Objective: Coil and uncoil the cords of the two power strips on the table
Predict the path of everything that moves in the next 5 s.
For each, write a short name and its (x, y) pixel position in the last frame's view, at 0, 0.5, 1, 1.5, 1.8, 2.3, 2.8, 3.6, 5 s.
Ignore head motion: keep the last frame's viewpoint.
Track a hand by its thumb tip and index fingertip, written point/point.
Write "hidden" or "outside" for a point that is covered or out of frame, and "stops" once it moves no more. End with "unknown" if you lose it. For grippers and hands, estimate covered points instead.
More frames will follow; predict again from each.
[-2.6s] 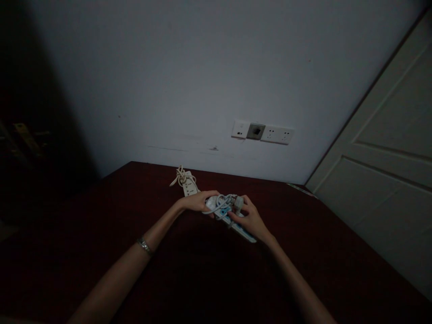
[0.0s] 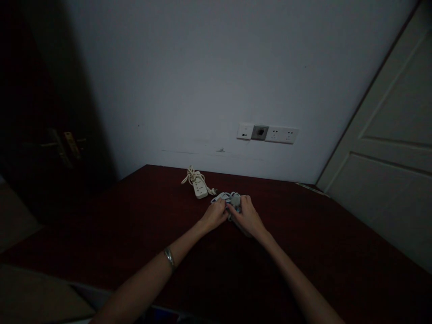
left hand: (226, 210)/(227, 208) (224, 209)/(225, 205) (225, 208)/(225, 208) (226, 197)/(227, 206) (230, 197)/(227, 207) (229, 198)/(230, 203) (228, 202)/(224, 207) (228, 202)/(224, 206) (228, 210)/(223, 206)
right hand: (230, 204)/(236, 205) (232, 206)/(236, 205) (234, 206)/(237, 204) (231, 211)/(234, 205) (228, 214)/(230, 208) (227, 216)/(229, 207) (227, 217)/(230, 211) (226, 214)/(232, 201) (227, 214)/(231, 202)

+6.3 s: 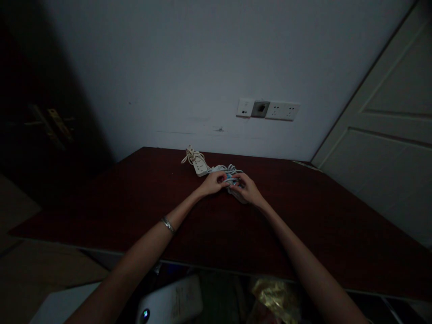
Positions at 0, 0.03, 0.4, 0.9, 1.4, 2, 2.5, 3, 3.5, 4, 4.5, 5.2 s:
white power strip with blue sockets: (230, 180) (230, 180) (230, 180) (230, 180) (229, 181) (230, 180) (229, 178) (227, 175) (226, 173) (229, 167) (226, 167) (221, 171)
left hand: (231, 184)/(226, 183) (231, 184)/(226, 183) (230, 183)/(226, 183) (227, 189)/(225, 185) (226, 186)/(223, 183) (229, 181)/(223, 176) (224, 178)/(222, 176) (220, 190)/(220, 186) (225, 188)/(220, 191) (229, 183)/(226, 189) (223, 173)/(224, 178) (231, 180)/(231, 187)
right hand: (231, 186)/(232, 179) (231, 186)/(232, 179) (230, 186)/(231, 180) (230, 186)/(232, 183) (235, 183)/(235, 183) (231, 188)/(232, 181) (229, 187)/(239, 174) (232, 184)/(237, 173) (229, 182)/(234, 175) (233, 176)/(236, 171) (230, 177)/(235, 169) (228, 178)/(231, 168)

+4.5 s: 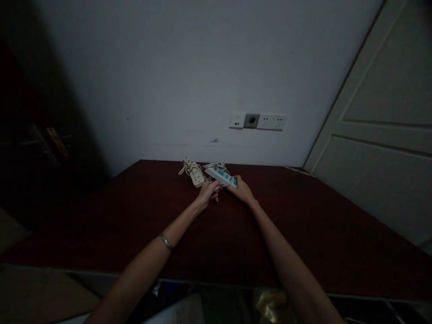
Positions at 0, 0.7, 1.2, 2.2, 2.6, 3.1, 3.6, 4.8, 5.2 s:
white power strip with blue sockets: (223, 177) (218, 181) (224, 178) (225, 184) (226, 185) (229, 177) (237, 164) (224, 160) (219, 183)
left hand: (220, 183)/(222, 188) (228, 190)/(229, 197) (233, 198)/(232, 206) (222, 186)/(220, 188) (226, 197)/(225, 193) (231, 205)/(235, 198) (240, 190)/(232, 185) (245, 180)/(244, 170) (251, 172)/(242, 168)
right hand: (227, 186)/(232, 179) (225, 188)/(228, 178) (227, 185)/(234, 178) (233, 193)/(231, 180) (232, 194)/(232, 181) (234, 187)/(235, 175) (240, 175)/(235, 178) unknown

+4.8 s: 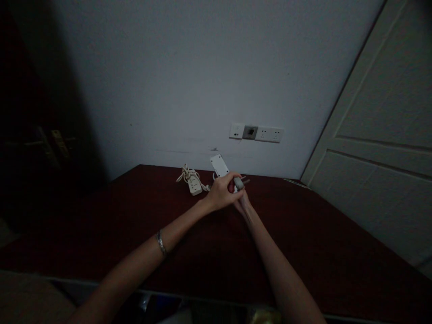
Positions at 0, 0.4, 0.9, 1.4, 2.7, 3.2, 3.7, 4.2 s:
white power strip with blue sockets: (222, 170) (217, 193) (227, 177) (227, 169) (243, 161) (238, 164) (242, 165) (243, 168)
left hand: (241, 191)/(241, 181) (247, 184)/(239, 179) (229, 162)/(225, 181) (243, 213)/(238, 212) (228, 185)/(231, 186) (219, 184)/(219, 175) (213, 186)/(207, 173) (220, 185)/(221, 184)

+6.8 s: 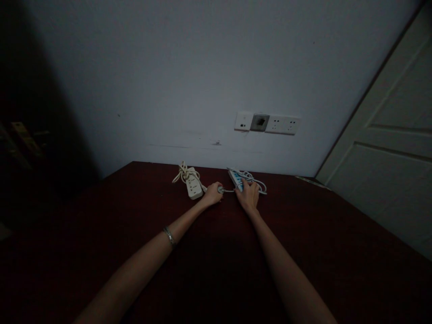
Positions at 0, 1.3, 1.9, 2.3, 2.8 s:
left hand: (220, 195)/(224, 188) (199, 177)/(198, 176) (170, 179)/(172, 185) (172, 180)/(175, 186) (173, 183)/(174, 190)
right hand: (237, 189)/(242, 179) (244, 189)/(252, 184) (262, 205)/(263, 210) stops

